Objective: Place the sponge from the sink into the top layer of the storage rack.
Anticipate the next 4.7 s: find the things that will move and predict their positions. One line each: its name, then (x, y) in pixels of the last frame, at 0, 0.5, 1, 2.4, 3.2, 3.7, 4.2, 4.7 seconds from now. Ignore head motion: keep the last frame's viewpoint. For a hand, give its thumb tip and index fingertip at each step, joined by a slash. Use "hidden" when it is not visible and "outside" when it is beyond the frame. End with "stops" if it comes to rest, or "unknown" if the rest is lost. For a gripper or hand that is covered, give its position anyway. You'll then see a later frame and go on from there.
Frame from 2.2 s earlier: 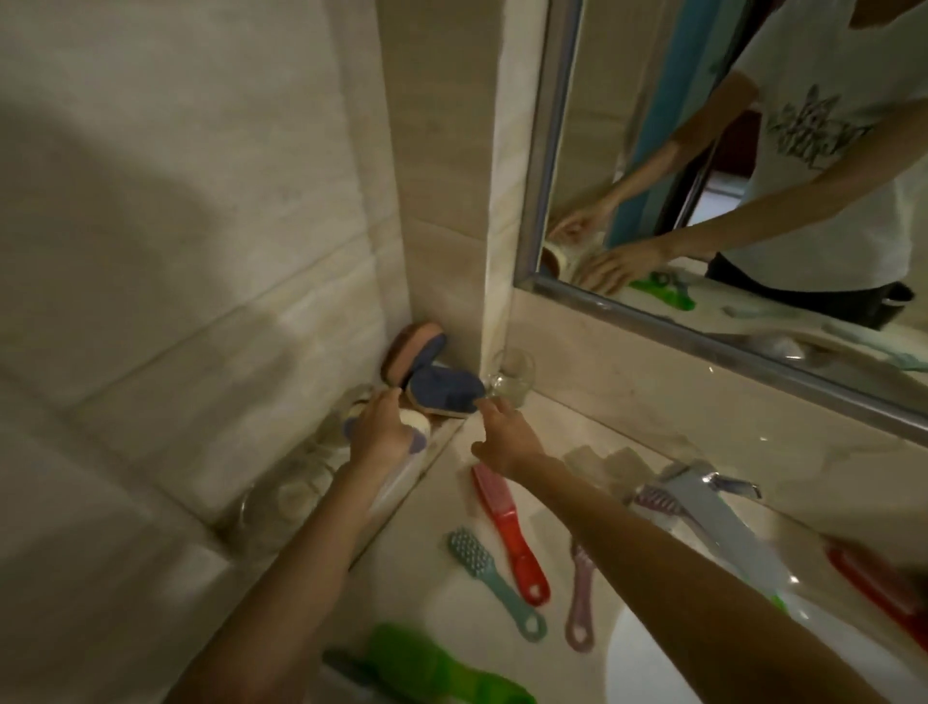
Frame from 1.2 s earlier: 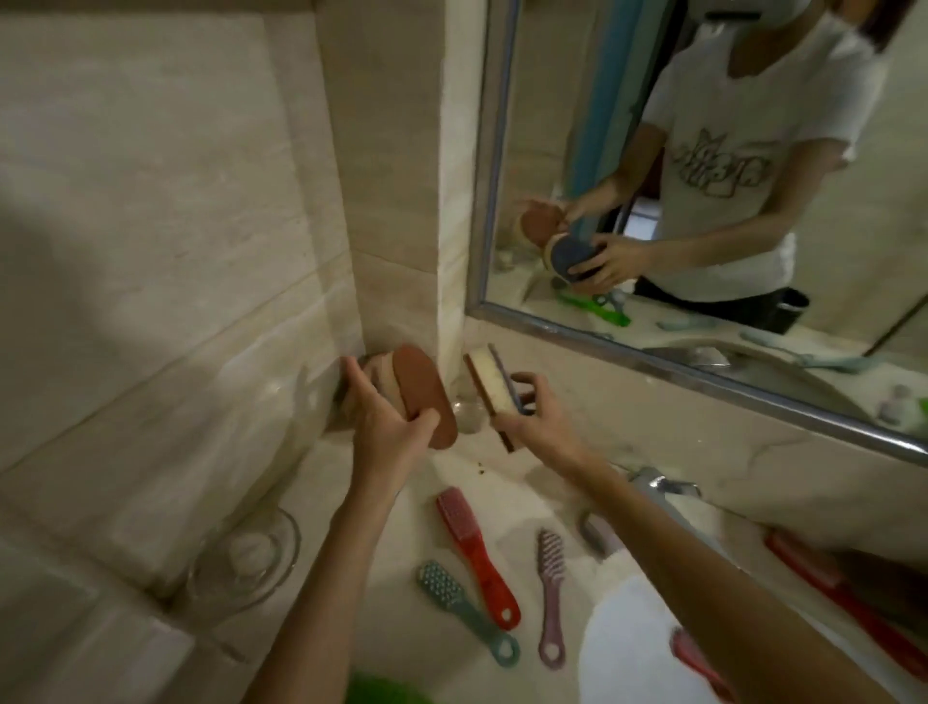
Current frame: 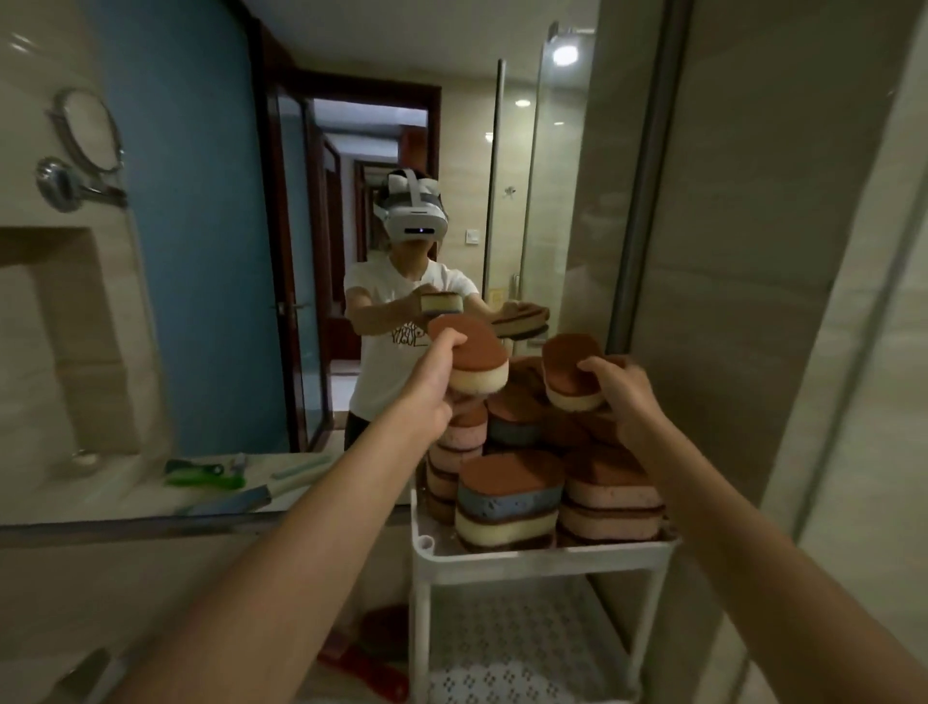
yellow sponge with brown top: (470, 356) (491, 369) (495, 375) (562, 412) (565, 413) (565, 413) (565, 413) hidden
yellow sponge with brown top: (571, 370) (559, 401) (559, 413) (603, 408) (615, 414) (615, 414) (615, 414) hidden
left hand: (467, 337)/(469, 341) (488, 352)/(493, 358) (493, 359)/(501, 360) (557, 419)/(554, 402) (485, 512)/(528, 456) (495, 510)/(519, 454) (287, 680)/(299, 653) outside
right hand: (579, 359)/(593, 358) (571, 387)/(573, 377) (548, 398)/(544, 393) (599, 417)/(602, 395) (578, 520)/(587, 470) (572, 527)/(570, 482) outside (355, 660)/(364, 609)

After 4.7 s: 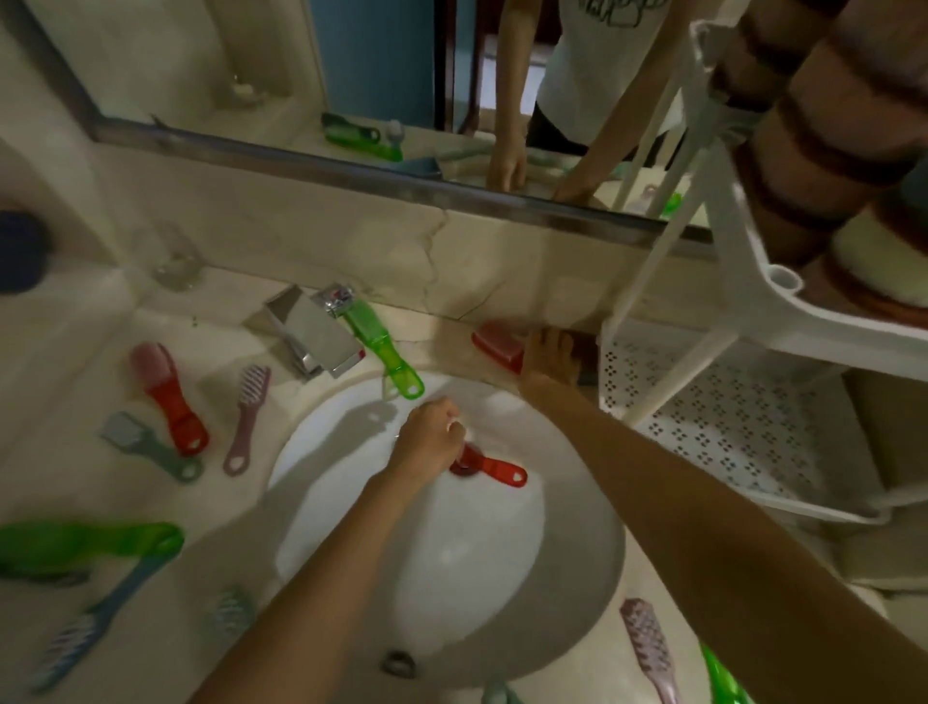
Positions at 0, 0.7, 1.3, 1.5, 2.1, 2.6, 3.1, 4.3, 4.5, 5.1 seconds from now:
pink sponge with brown top: (17, 251) (17, 251) (17, 251) (17, 251) (19, 244) (22, 237) (132, 121) outside outside outside
blue sponge with brown top: (580, 356) (547, 341) (287, 476) (142, 448) (44, 284) (108, 273) (229, 138) outside outside outside
red scrub brush: (519, 354) (434, 516) stops
left hand: (451, 422)/(454, 418) (449, 416)/(455, 413) (214, 456)/(232, 445) (56, 438)/(90, 431) outside outside outside outside outside outside
right hand: (532, 368)/(545, 325) (542, 353)/(564, 316) (277, 511)/(322, 419) (132, 476)/(192, 416) (23, 287)/(76, 256) (82, 273)/(120, 250) (176, 121)/(227, 105) outside outside outside

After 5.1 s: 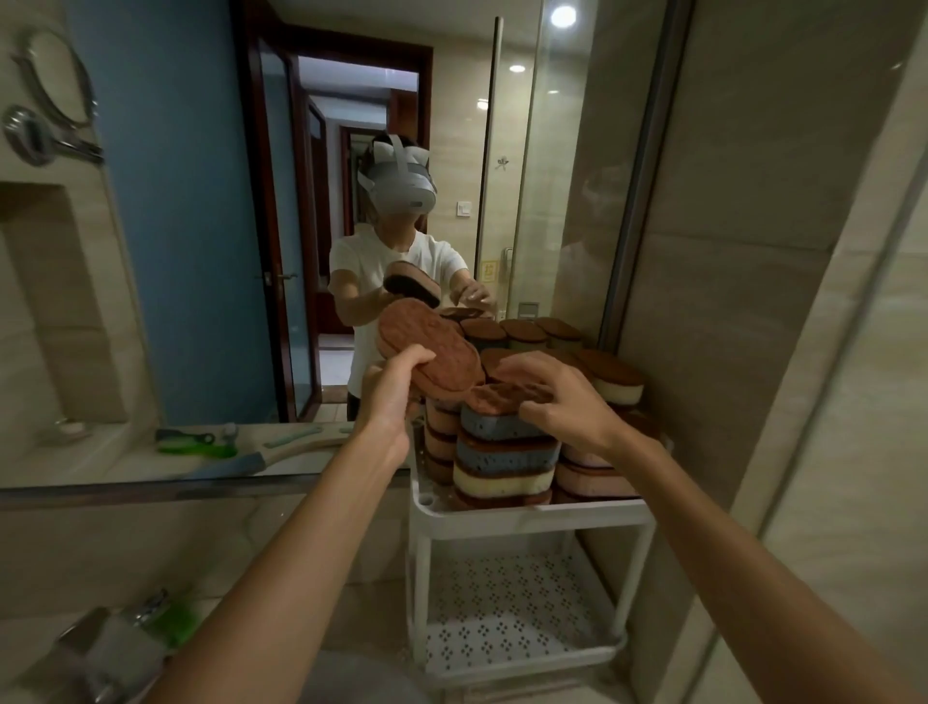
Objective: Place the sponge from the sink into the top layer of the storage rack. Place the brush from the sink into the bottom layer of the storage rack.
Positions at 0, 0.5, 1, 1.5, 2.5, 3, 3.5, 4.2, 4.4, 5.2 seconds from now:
pink sponge with brown top: (429, 350) (557, 346) (610, 398) (600, 403) (608, 420) stops
red scrub brush: outside outside outside outside outside outside outside outside outside (478, 618)
bright green scrub brush: outside outside outside outside outside outside outside outside outside (547, 615)
left hand: (432, 350)/(429, 352) (548, 379)/(519, 347) (539, 440)/(533, 372) (539, 437)/(530, 385) (490, 581)/(494, 571) outside outside outside outside (470, 614)/(470, 617)
right hand: (514, 404)/(492, 369) (559, 383)/(585, 338) (626, 411)/(616, 366) (604, 428)/(589, 379) (530, 667)/(526, 633) outside outside outside outside (545, 652)/(549, 647)

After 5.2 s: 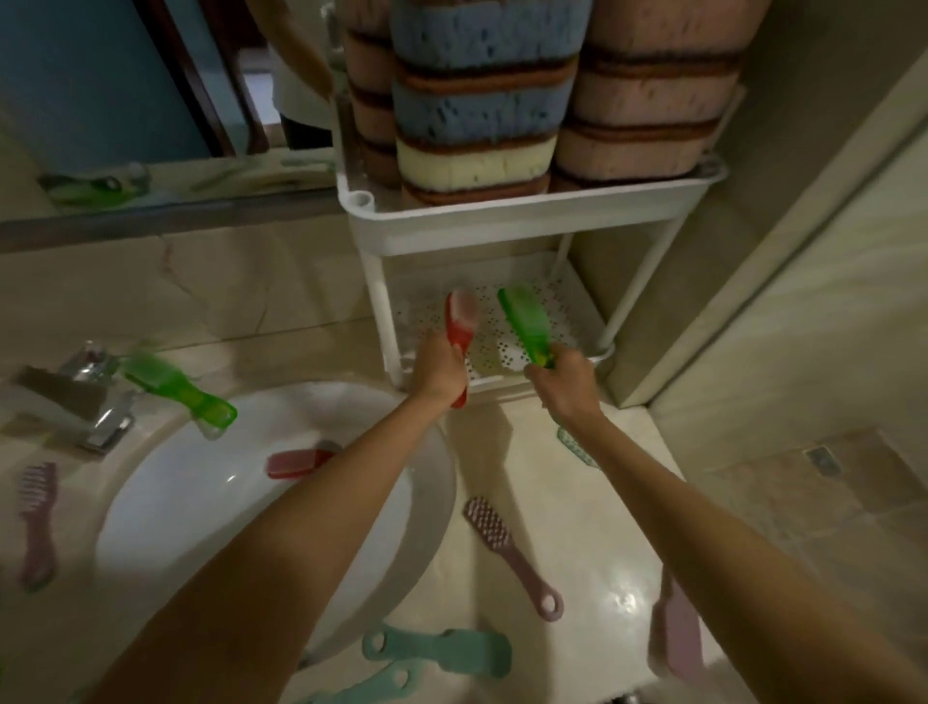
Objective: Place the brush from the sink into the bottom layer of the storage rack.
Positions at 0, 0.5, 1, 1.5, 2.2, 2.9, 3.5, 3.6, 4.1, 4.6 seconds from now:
red scrub brush: (460, 343) (446, 332) (423, 331) (410, 332) (411, 334) stops
red scrub brush: (312, 463) (312, 463) (312, 463) (312, 463) (312, 463) (314, 458) (331, 468) (336, 465) (366, 445) (533, 401)
bright green scrub brush: (532, 334) (508, 306) (495, 309) (460, 325) (441, 331) stops
bright green scrub brush: (180, 390) (180, 390) (180, 390) (180, 390) (180, 390) (180, 390) (180, 388) (177, 387) (250, 414) (427, 457)
left hand: (449, 339)/(450, 342) (454, 331)/(449, 308) (446, 360)/(444, 337) (432, 355)/(436, 345) (431, 372)/(446, 357) (269, 495)/(281, 490) (232, 408)/(239, 409) (230, 413)/(230, 410) (249, 489)/(256, 471) (379, 531)/(399, 526)
right hand: (529, 365)/(533, 361) (507, 331)/(519, 310) (490, 324)/(505, 310) (467, 318)/(469, 311) (467, 347)/(455, 335) (352, 477)/(353, 441) (364, 469)/(366, 438) (367, 464)/(374, 433) (377, 466)/(390, 450) (519, 443)/(527, 440)

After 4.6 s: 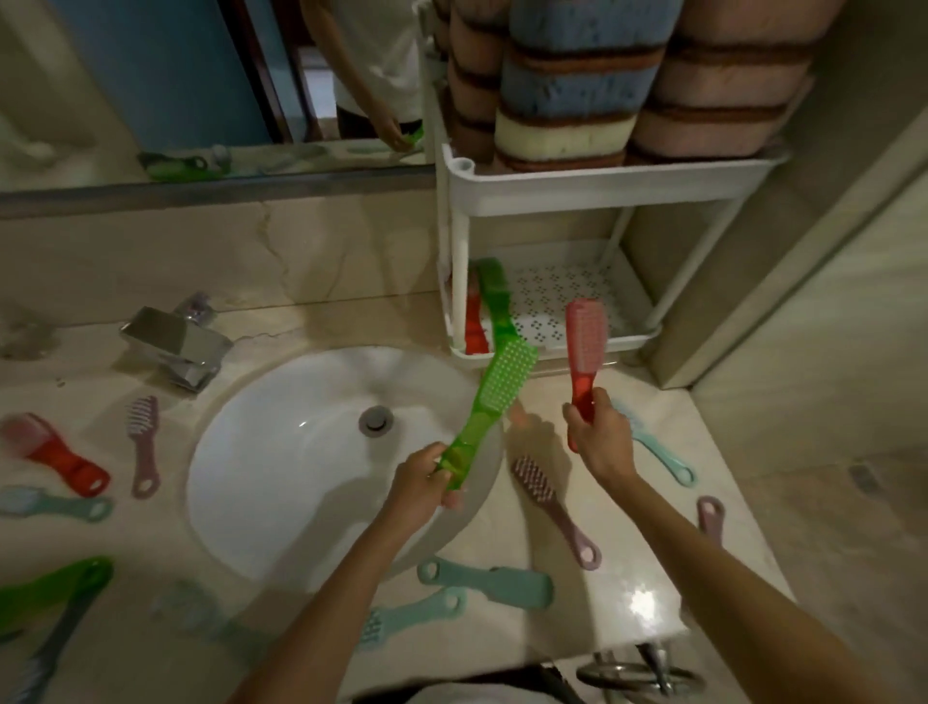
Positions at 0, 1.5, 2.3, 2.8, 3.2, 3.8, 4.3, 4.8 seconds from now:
red scrub brush: (584, 370) (526, 299) stops
red scrub brush: (55, 453) (55, 453) (55, 453) (55, 453) (55, 453) (36, 421) outside outside
bright green scrub brush: (486, 411) (562, 299) (548, 292) stops
bright green scrub brush: (49, 588) (49, 588) (49, 588) (49, 588) (49, 588) (49, 588) (2, 607) (90, 469)
left hand: (439, 474)/(459, 468) (551, 320)/(544, 310) (485, 364)/(489, 360) (177, 509)/(194, 497) outside/(25, 515) (53, 448)/(4, 439) outside outside
right hand: (569, 407)/(576, 406) (568, 307)/(560, 309) (547, 326)/(535, 311) (270, 482)/(257, 487) (103, 506)/(118, 511) (119, 478)/(134, 484) (33, 614)/(31, 569) (124, 505)/(138, 476)

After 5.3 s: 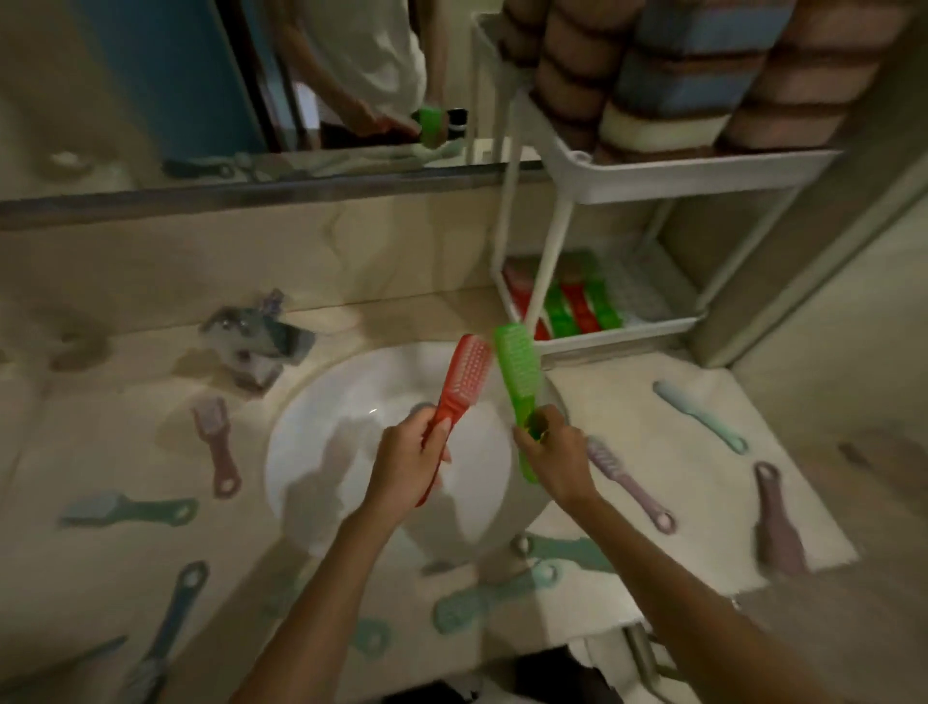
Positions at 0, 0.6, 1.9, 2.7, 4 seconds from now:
red scrub brush: (451, 411) (634, 298) (624, 295) (625, 289) (631, 285)
bright green scrub brush: (522, 396) (672, 308) (647, 282) stops
teal scrub brush: (566, 550) hidden hidden hidden (567, 493)
mauve scrub brush: (631, 485) (631, 485) (631, 485) (631, 485) (627, 461)
left hand: (441, 420)/(450, 432) (625, 303)/(635, 309) (607, 294)/(619, 319) (610, 297)/(609, 315) (553, 498)/(552, 493)
right hand: (515, 429)/(527, 431) (660, 319)/(667, 338) (652, 290)/(654, 274) (657, 298)/(655, 290) (645, 469)/(648, 468)

